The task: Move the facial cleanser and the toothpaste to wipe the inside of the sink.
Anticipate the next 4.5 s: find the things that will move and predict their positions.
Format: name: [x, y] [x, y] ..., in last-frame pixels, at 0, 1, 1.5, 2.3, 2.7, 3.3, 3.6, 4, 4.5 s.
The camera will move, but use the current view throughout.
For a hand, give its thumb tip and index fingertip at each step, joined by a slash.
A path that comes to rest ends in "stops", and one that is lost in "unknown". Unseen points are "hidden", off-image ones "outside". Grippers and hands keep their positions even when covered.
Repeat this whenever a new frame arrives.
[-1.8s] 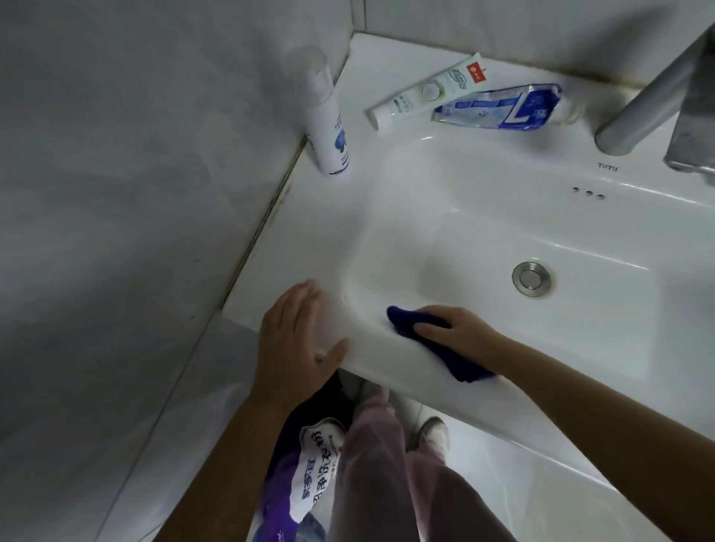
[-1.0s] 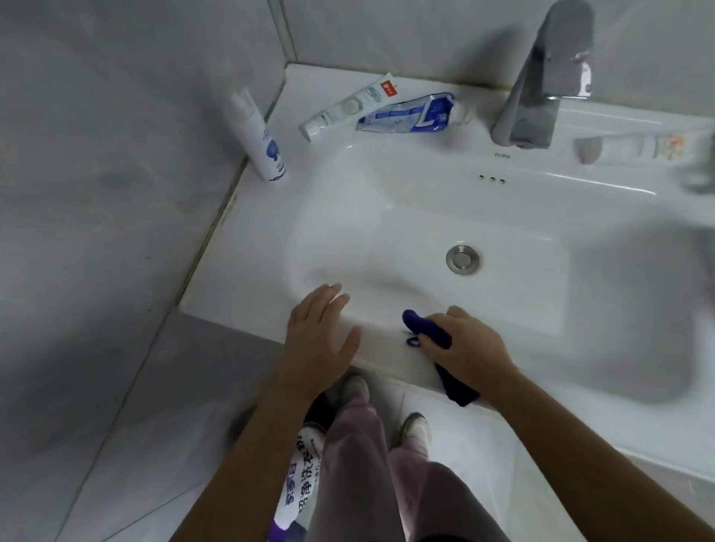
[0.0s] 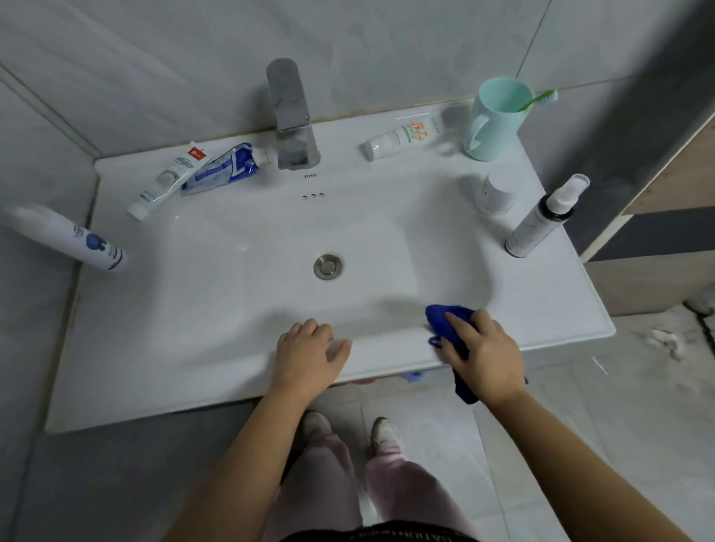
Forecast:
dark blue cloth: [458, 344] [531, 327] [406, 350] [414, 267] [398, 285] [299, 267] [264, 312] [222, 325] [211, 285]
left hand: [349, 340]/[329, 348] [416, 349]/[409, 337] [330, 346]/[323, 337] [295, 302]/[279, 287] [299, 318]/[281, 282] [175, 314]/[166, 293] [164, 318]/[161, 288] [160, 319]/[162, 288] [158, 320]/[160, 288]
right hand: [443, 341]/[453, 320] [525, 317]/[538, 299] [378, 327]/[385, 322] [397, 249]/[407, 238] [378, 278]/[377, 256] [280, 253]/[292, 237] [233, 294]/[232, 276] [190, 306]/[192, 284] [183, 266]/[190, 247]

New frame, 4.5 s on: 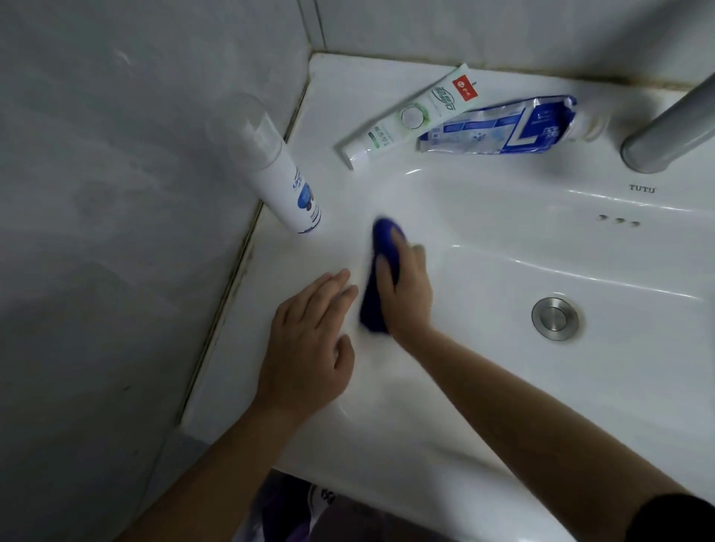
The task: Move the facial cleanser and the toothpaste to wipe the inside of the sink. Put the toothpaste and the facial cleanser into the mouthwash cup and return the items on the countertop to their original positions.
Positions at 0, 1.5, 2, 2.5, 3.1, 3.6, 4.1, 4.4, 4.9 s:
dark blue cloth: [381, 275] [331, 401] [344, 412] [262, 381] [252, 367] stops
left hand: [338, 335]/[349, 284] [231, 447]/[231, 387] outside/[242, 491] outside/[147, 531] [362, 457]/[361, 373] outside outside outside outside
right hand: [379, 255]/[390, 227] [307, 392]/[314, 339] [323, 409]/[333, 357] [227, 378]/[242, 321] [528, 408]/[544, 349] outside unknown

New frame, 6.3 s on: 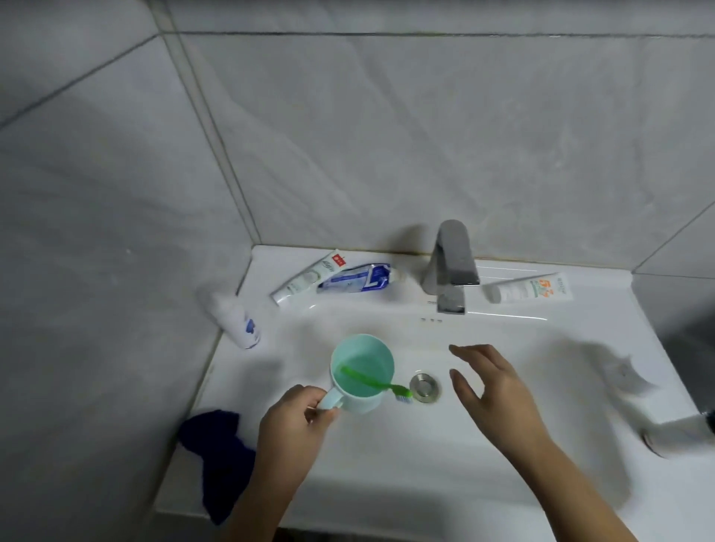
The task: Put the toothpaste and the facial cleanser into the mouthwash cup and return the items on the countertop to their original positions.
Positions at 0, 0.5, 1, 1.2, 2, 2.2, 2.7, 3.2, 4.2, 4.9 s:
mint green cup with toothbrush: [362, 372] [300, 324] [296, 312] [298, 315] [306, 318] [311, 318] [307, 300] [305, 289] [253, 309] [260, 315]
blue toothpaste tube: [360, 278] [360, 278] [359, 280] [357, 284] [348, 241] [343, 262] [355, 267] [315, 278] [256, 234] [256, 234]
white and green toothpaste tube with red logo: [309, 278] [309, 278] [309, 278] [309, 278] [309, 278] [309, 278] [309, 278] [309, 278] [331, 281] [345, 257]
left hand: [334, 412]/[331, 406] [283, 353]/[274, 360] [285, 346]/[274, 347] [289, 349]/[277, 348] [288, 352]/[284, 351] [295, 335]/[288, 335] [295, 331]/[289, 331] [291, 323]/[285, 322] [260, 347]/[248, 349] [260, 344]/[256, 354]
right hand: [452, 375]/[448, 350] [372, 300]/[378, 279] [382, 277]/[392, 261] [381, 283]/[388, 272] [388, 229]/[398, 205] [387, 238]/[390, 210] [392, 238]/[391, 213] [329, 268]/[321, 247] [320, 291]/[316, 270] [352, 279]/[357, 261]

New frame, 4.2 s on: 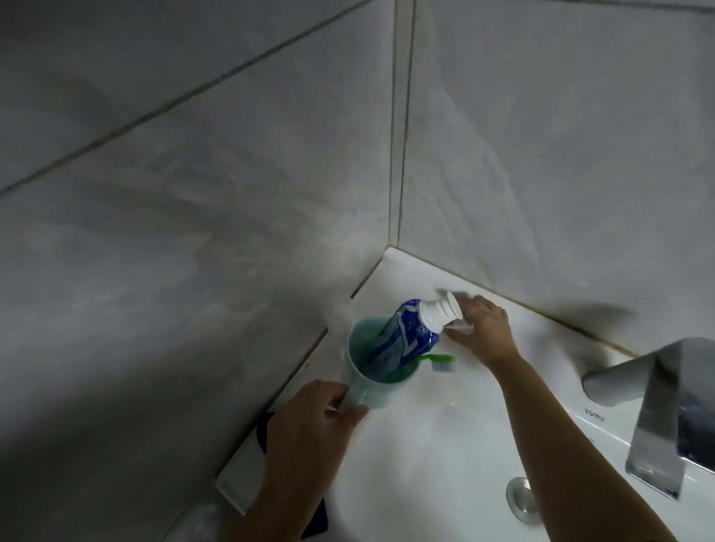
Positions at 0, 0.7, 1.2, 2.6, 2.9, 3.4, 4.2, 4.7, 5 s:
mint green cup with toothbrush: [379, 362] [388, 384] [450, 388] [431, 376] [425, 316] [410, 295] [409, 304] stops
white and green toothpaste tube with red logo: [460, 323] [500, 316] [540, 341] [433, 288] stops
white spray bottle with blue label and clear cap: [341, 323] [341, 323] [341, 323] [341, 323] [341, 323] [341, 323] [341, 323] [343, 336] [346, 356]
left hand: [368, 401]/[355, 400] [374, 416]/[362, 409] [425, 406]/[419, 402] [411, 392]/[403, 395] [414, 343]/[407, 347] [420, 332]/[407, 339] [343, 374]/[319, 347] [363, 351]/[346, 338] [377, 375]/[346, 330]
right hand: [445, 333]/[449, 304] [505, 357]/[520, 334] [600, 413]/[590, 350] [559, 434]/[569, 404] [506, 380]/[517, 355] [489, 370]/[494, 345] [438, 434]/[446, 406] [451, 425]/[459, 393] [499, 399]/[499, 357]

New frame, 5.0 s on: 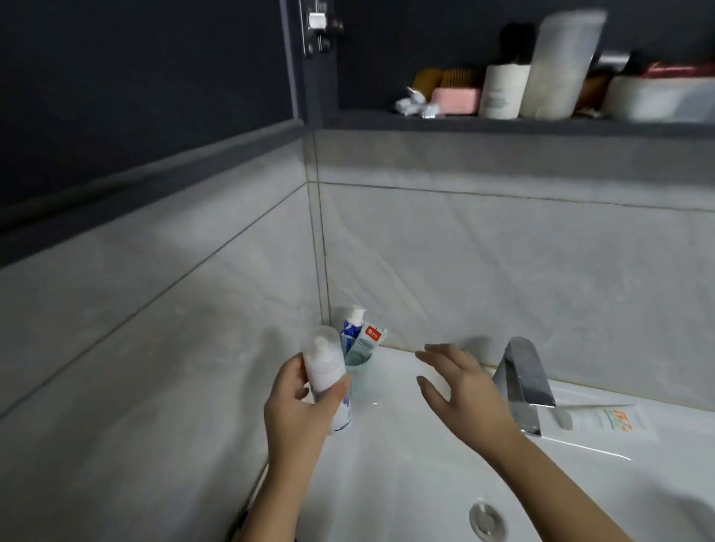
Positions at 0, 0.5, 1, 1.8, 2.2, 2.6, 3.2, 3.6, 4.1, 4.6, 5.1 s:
white spray bottle with blue label and clear cap: [327, 377] [382, 171] [369, 22] [371, 27] [365, 37] [363, 32] [363, 30] [363, 30] hidden hidden hidden
white facial cleanser tube with orange print: [606, 420] [606, 420] [606, 420] [606, 420] [606, 420] [606, 420] [606, 420] [606, 420] [606, 420] [606, 420] [619, 412]
left hand: [349, 381]/[324, 358] [396, 152]/[370, 117] outside [401, 86]/[352, 45] [372, 99]/[347, 66] [383, 91]/[347, 74] [389, 180]/[367, 155] [378, 400]/[371, 387] [502, 479]/[496, 460] [630, 433]/[613, 417] [606, 422]/[592, 395]
right hand: [419, 376]/[415, 360] [488, 197]/[481, 172] [496, 59]/[486, 41] [462, 100]/[449, 71] [460, 109]/[448, 76] [461, 112]/[450, 82] [468, 188]/[458, 172] [479, 398]/[473, 376] outside/[654, 524] outside [672, 458]/[676, 443]

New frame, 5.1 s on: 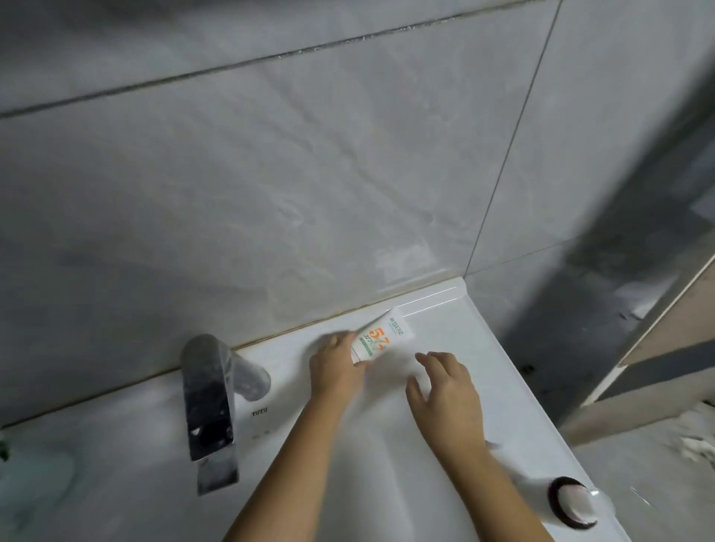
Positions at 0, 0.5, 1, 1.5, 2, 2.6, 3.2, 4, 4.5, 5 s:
white facial cleanser tube with orange print: [378, 338] [371, 315] [359, 323] [354, 335] [353, 341] stops
small white round jar: [488, 420] [488, 420] [488, 420] [488, 420] [488, 420] [488, 420] [488, 417] [394, 331] [396, 338] [396, 338]
left hand: [368, 355]/[354, 328] [374, 344]/[360, 324] [367, 346]/[353, 328] [366, 354]/[349, 335] [363, 376]/[342, 353] [399, 500]/[385, 459] [417, 476]/[404, 446] [353, 456]/[336, 434] [376, 484]/[361, 458] outside/[401, 497]
right hand: [411, 384]/[414, 362] [414, 370]/[417, 346] [411, 379]/[411, 356] [409, 391]/[408, 369] [406, 409]/[407, 383] [504, 448]/[499, 407] [494, 452]/[463, 395] [393, 346]/[383, 315] [469, 363]/[460, 338] [565, 536]/[571, 498]

